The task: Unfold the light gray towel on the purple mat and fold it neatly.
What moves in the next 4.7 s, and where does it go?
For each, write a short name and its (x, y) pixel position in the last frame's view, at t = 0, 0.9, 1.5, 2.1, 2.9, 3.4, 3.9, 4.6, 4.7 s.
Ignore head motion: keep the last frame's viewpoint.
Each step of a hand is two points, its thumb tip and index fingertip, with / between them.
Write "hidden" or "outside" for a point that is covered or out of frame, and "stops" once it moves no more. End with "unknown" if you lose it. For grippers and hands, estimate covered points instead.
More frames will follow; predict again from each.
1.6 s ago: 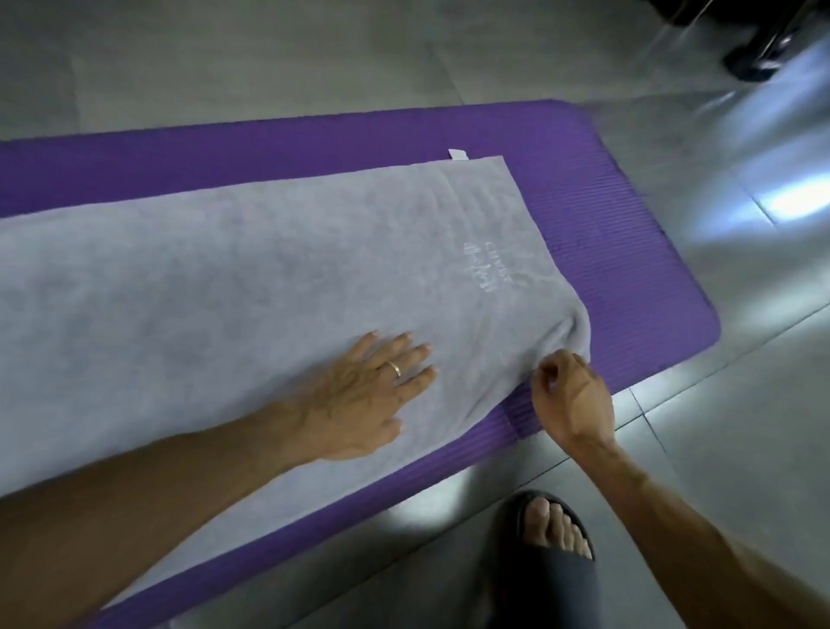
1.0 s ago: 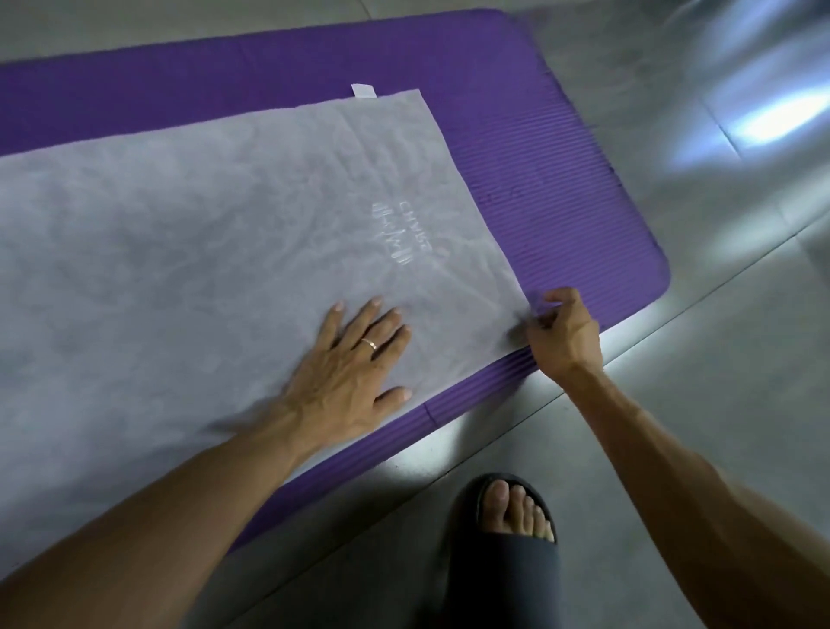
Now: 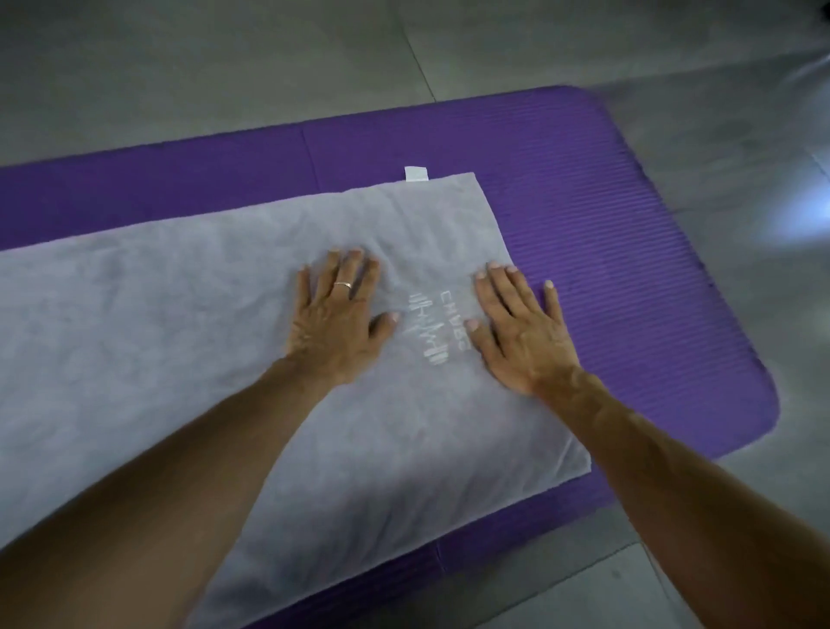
light gray towel: (143, 370) (217, 351) (259, 341) (93, 427) outside outside outside outside outside
left hand: (391, 311)/(370, 258) (442, 313)/(415, 272) (541, 344)/(520, 357) (239, 437)/(241, 434) outside outside outside outside outside
right hand: (473, 323)/(482, 280) (519, 241)/(519, 202) (526, 264)/(507, 213) (346, 216)/(355, 210) outside outside outside outside outside

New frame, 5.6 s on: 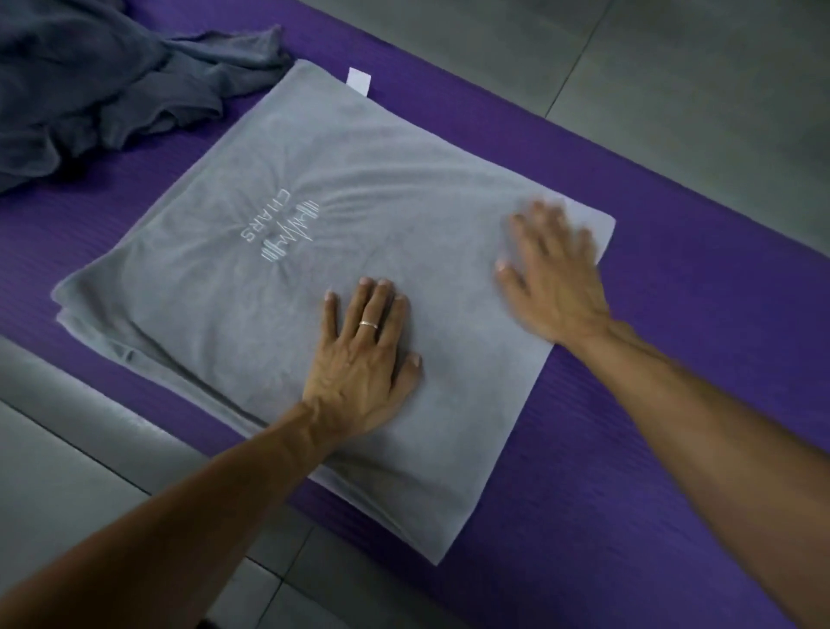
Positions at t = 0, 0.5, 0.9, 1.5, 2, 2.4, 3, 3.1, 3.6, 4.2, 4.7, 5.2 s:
light gray towel: (357, 272) (364, 303) (359, 301) (350, 298) (416, 339) (369, 324) (341, 282) (341, 285) (334, 279) (353, 259) (358, 258) (338, 271)
left hand: (420, 359)/(397, 306) (450, 512)/(426, 401) (534, 471)/(514, 385) (447, 393)/(431, 383) (536, 463)/(510, 497) (333, 341)/(329, 357) (185, 279)/(184, 283) (185, 289)/(183, 290) (289, 285)/(271, 230) (386, 317)/(349, 251) (399, 325)/(353, 249) (423, 399)/(407, 355)
right hand: (500, 264)/(511, 223) (479, 415)/(463, 358) (558, 315)/(556, 269) (549, 288)/(539, 281) (694, 313)/(677, 308) (537, 175)/(533, 177) (346, 131)/(345, 133) (340, 143)/(336, 135) (289, 209)/(288, 173) (386, 193)/(383, 153) (457, 208)/(455, 170) (505, 261)/(484, 223)

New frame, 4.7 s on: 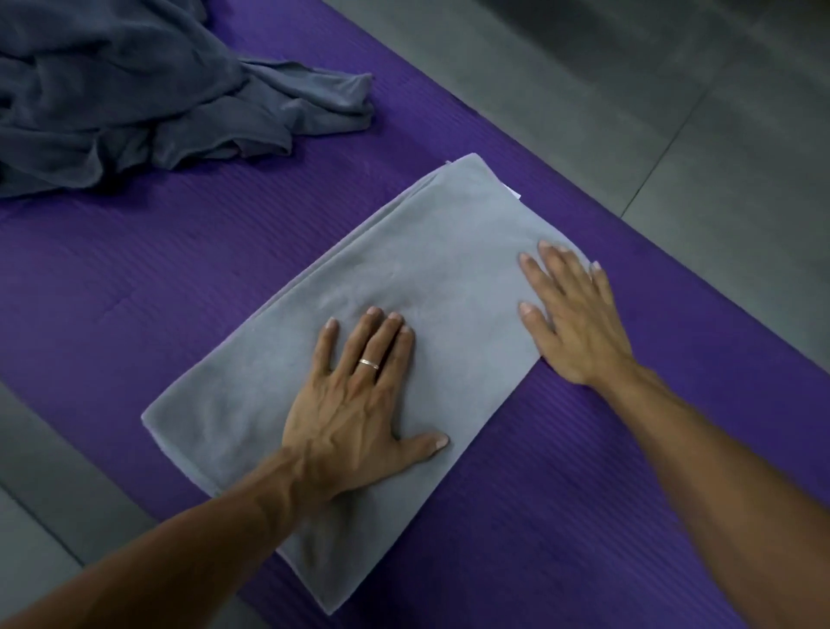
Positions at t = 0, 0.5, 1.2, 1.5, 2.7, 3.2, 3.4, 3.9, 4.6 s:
light gray towel: (409, 337) (388, 354) (413, 370) (472, 492) (453, 433) (464, 424) (459, 432) (445, 452) (567, 479)
left hand: (451, 435)/(408, 328) (466, 531)/(449, 466) (365, 471)/(386, 469) (406, 538)/(421, 545) (427, 466)/(422, 401) (428, 484)/(428, 399) (431, 492)/(433, 401) (270, 554)/(296, 506) (524, 520)/(526, 463)
right hand: (525, 303)/(525, 258) (569, 373)/(553, 326) (554, 374)/(534, 367) (643, 484)/(697, 509) (486, 367)/(480, 321) (566, 361)/(584, 315) (503, 426)/(512, 362) (343, 538)/(347, 448) (620, 460)/(590, 424)

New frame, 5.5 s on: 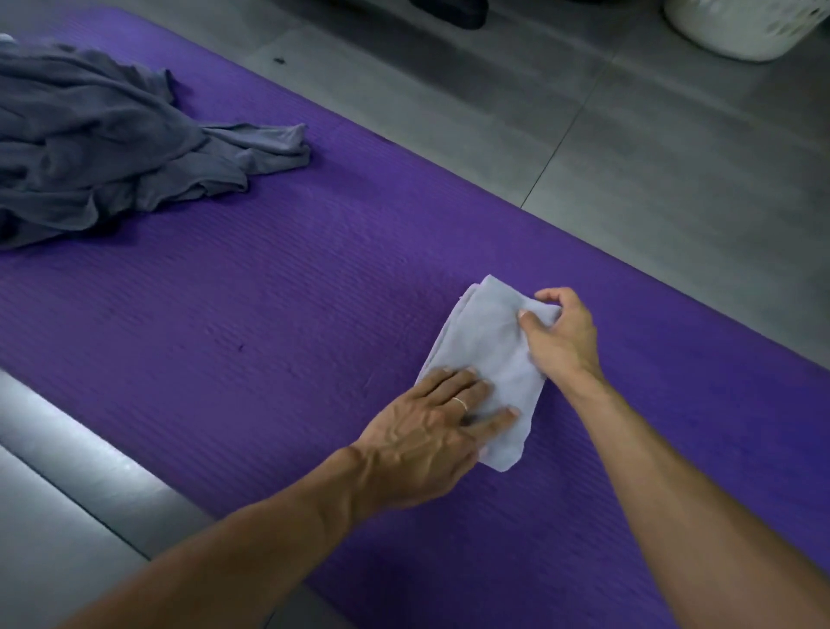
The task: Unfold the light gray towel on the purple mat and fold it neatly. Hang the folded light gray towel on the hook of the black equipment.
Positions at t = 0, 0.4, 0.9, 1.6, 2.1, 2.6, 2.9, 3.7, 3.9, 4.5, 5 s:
light gray towel: (490, 363) (477, 379) (486, 366) (475, 352) (535, 289) outside hidden hidden hidden hidden hidden
left hand: (473, 437)/(504, 409) (470, 464)/(495, 412) (461, 478)/(497, 409) (456, 358)/(451, 331) (457, 368)/(450, 339) outside/(819, 338) unknown
right hand: (521, 308)/(533, 294) (479, 354)/(459, 315) (538, 357)/(525, 316) (512, 354)/(531, 326) (552, 305)/(603, 296) outside unknown

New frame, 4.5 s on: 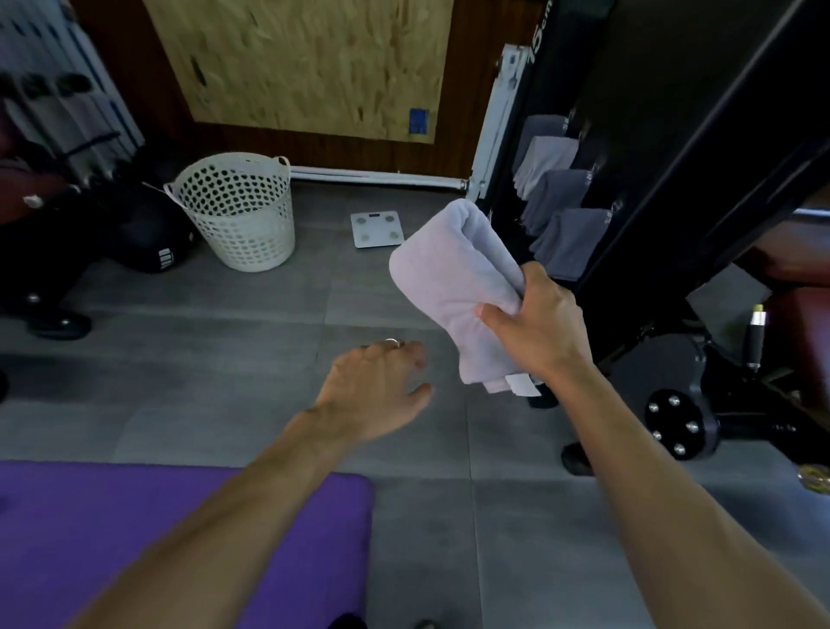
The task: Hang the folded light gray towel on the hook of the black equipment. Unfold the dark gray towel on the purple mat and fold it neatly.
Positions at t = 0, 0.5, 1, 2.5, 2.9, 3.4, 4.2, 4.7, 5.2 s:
light gray towel: (460, 288) (502, 149) (527, 79) outside outside outside outside outside hidden
left hand: (432, 381)/(422, 366) (466, 199)/(456, 194) (508, 80)/(519, 65) outside outside outside outside outside (393, 94)/(385, 97)
right hand: (485, 297)/(513, 290) (521, 159)/(543, 149) (536, 94)/(537, 80) outside outside outside outside outside (401, 82)/(398, 74)

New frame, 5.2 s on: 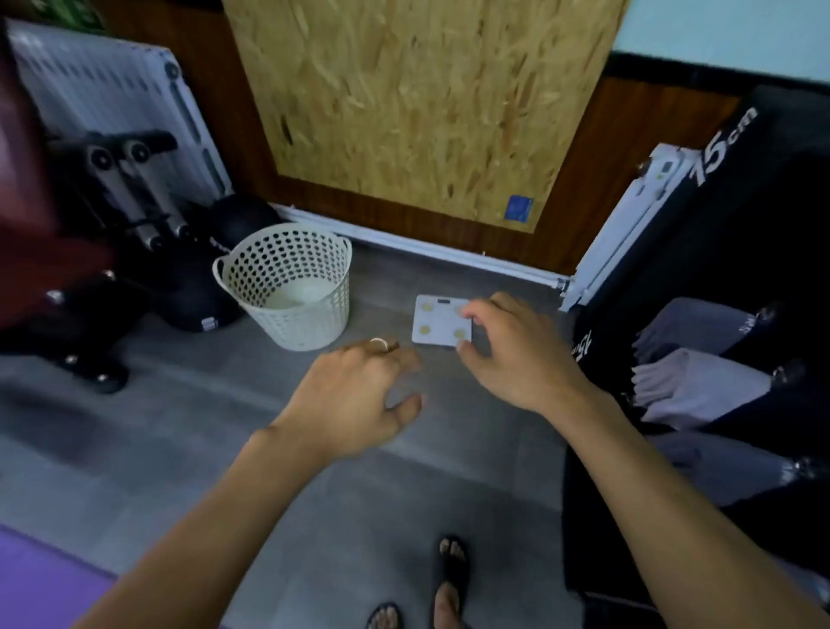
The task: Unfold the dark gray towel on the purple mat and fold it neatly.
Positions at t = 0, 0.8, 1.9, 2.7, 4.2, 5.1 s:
left hand: (423, 395)/(418, 368) outside unknown
right hand: (457, 336)/(458, 308) outside unknown

